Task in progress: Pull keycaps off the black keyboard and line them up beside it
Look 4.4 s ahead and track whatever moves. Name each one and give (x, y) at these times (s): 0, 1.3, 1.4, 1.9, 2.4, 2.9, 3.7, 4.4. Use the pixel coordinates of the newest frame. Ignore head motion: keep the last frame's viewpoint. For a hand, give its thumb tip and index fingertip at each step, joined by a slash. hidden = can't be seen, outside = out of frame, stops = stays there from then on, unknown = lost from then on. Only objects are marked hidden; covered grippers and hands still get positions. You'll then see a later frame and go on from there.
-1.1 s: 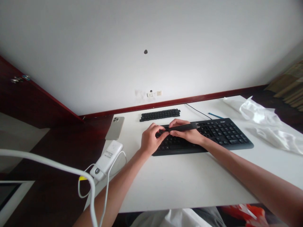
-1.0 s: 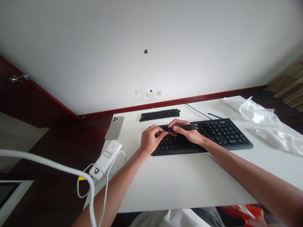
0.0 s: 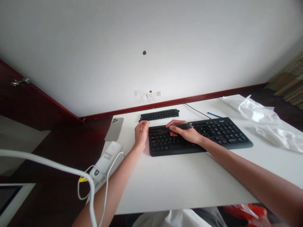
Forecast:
black keycap puller: (180, 127) (179, 130) (179, 129) (179, 130) (180, 131) (180, 128) (171, 132) (168, 138)
left hand: (150, 122)/(150, 126) (155, 128)/(156, 131) (155, 128)/(156, 131) (155, 128)/(156, 131) (153, 129)/(155, 129) (163, 162)/(157, 145) (159, 162)/(156, 148) (159, 161)/(156, 147)
right hand: (169, 126)/(167, 128) (168, 131)/(166, 132) (168, 131)/(166, 132) (168, 131)/(165, 132) (168, 132)/(166, 133) (169, 129)/(165, 131) (163, 139)/(162, 139) (161, 148)/(163, 146)

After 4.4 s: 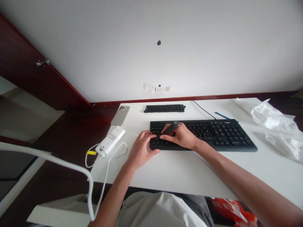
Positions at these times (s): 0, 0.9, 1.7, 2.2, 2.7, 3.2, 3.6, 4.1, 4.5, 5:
black keycap puller: (169, 129) (165, 123) (182, 115) stops
wide black keycap: (154, 139) (154, 137) (148, 130) (150, 117) (147, 114) (147, 115) (149, 117) (148, 116) (147, 114) (147, 113)
left hand: (157, 149)/(156, 137) (154, 140)/(156, 136) (150, 131)/(149, 128) (148, 118)/(149, 118) (145, 117)/(148, 115) (146, 117)/(147, 115) (147, 117)/(149, 117) (147, 118)/(149, 116) (146, 116)/(148, 115) (145, 116)/(144, 107)
right hand: (161, 137)/(163, 136) (157, 130)/(163, 133) (172, 119)/(176, 124) (174, 117)/(177, 122) (173, 117)/(176, 123) stops

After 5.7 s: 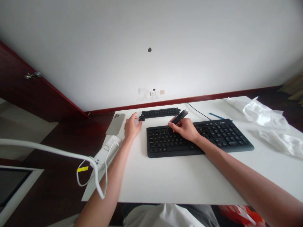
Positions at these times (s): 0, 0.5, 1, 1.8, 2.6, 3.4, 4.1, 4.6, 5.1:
black keycap puller: (178, 119) (178, 119) (178, 119) (170, 135) (165, 128) (160, 132) (151, 138) (179, 122) (180, 120)
left hand: (140, 122)/(137, 113) (141, 122)/(138, 113) (148, 142)/(150, 138) (151, 153)/(152, 147) (151, 154)/(152, 148) (151, 154)/(152, 149) (151, 154)/(151, 148) (151, 150)/(153, 146) (156, 124)/(149, 133)
right hand: (168, 123)/(170, 127) (168, 123)/(170, 127) (169, 123)/(170, 127) (160, 138)/(155, 134) (159, 141)/(157, 136) (155, 144)/(154, 141) (154, 146)/(157, 147) (166, 127)/(170, 128) (167, 125)/(170, 126)

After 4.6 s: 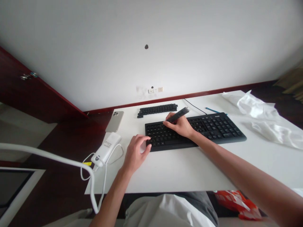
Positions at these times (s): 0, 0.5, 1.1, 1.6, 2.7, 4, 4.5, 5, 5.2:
left hand: (149, 145)/(151, 140) (153, 120)/(147, 128) stops

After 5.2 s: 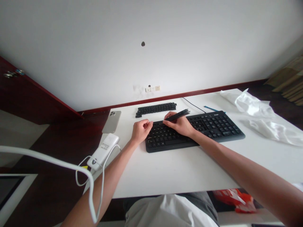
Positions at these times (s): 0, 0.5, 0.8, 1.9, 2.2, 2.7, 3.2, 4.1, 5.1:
black keycap puller: (176, 116) (176, 116) (176, 116) (177, 113) (176, 114) (170, 120) (168, 122) (164, 129) (162, 126)
left hand: (152, 122)/(146, 130) (152, 122)/(146, 130) (152, 122)/(146, 130) (157, 137)/(155, 135) (162, 151)/(158, 137) (162, 151)/(158, 139) (163, 151)/(157, 139) (159, 140)/(158, 139) (153, 138)/(155, 136)
right hand: (163, 121)/(165, 121) (163, 122)/(166, 121) (163, 121)/(166, 121) (165, 118)/(167, 123) (165, 118)/(167, 121) (161, 126)/(162, 128) (160, 130)/(161, 131) (155, 137)/(157, 135) (158, 134)/(159, 132)

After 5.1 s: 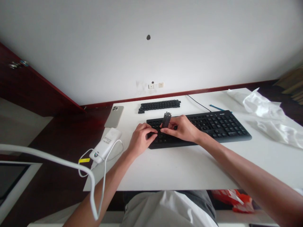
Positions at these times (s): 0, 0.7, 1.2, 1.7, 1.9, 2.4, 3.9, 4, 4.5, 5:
black keycap puller: (166, 122) (164, 120) (166, 122) (169, 125) (173, 123) (176, 122) (167, 126) (166, 124) (166, 123) (166, 120)
left hand: (156, 135)/(158, 133) (159, 137)/(160, 136) (158, 137)/(160, 134) (160, 138)/(161, 134) (162, 145)/(161, 135) (163, 147)/(161, 136) (158, 136)/(160, 135) stops
right hand: (161, 131)/(162, 129) (160, 128)/(167, 130) (162, 130)/(164, 129) (165, 132)/(164, 130) (167, 131)/(166, 130) (169, 130)/(167, 127) (161, 134)/(164, 133) (161, 133)/(164, 132) (161, 131)/(166, 131) (161, 128)/(168, 129)

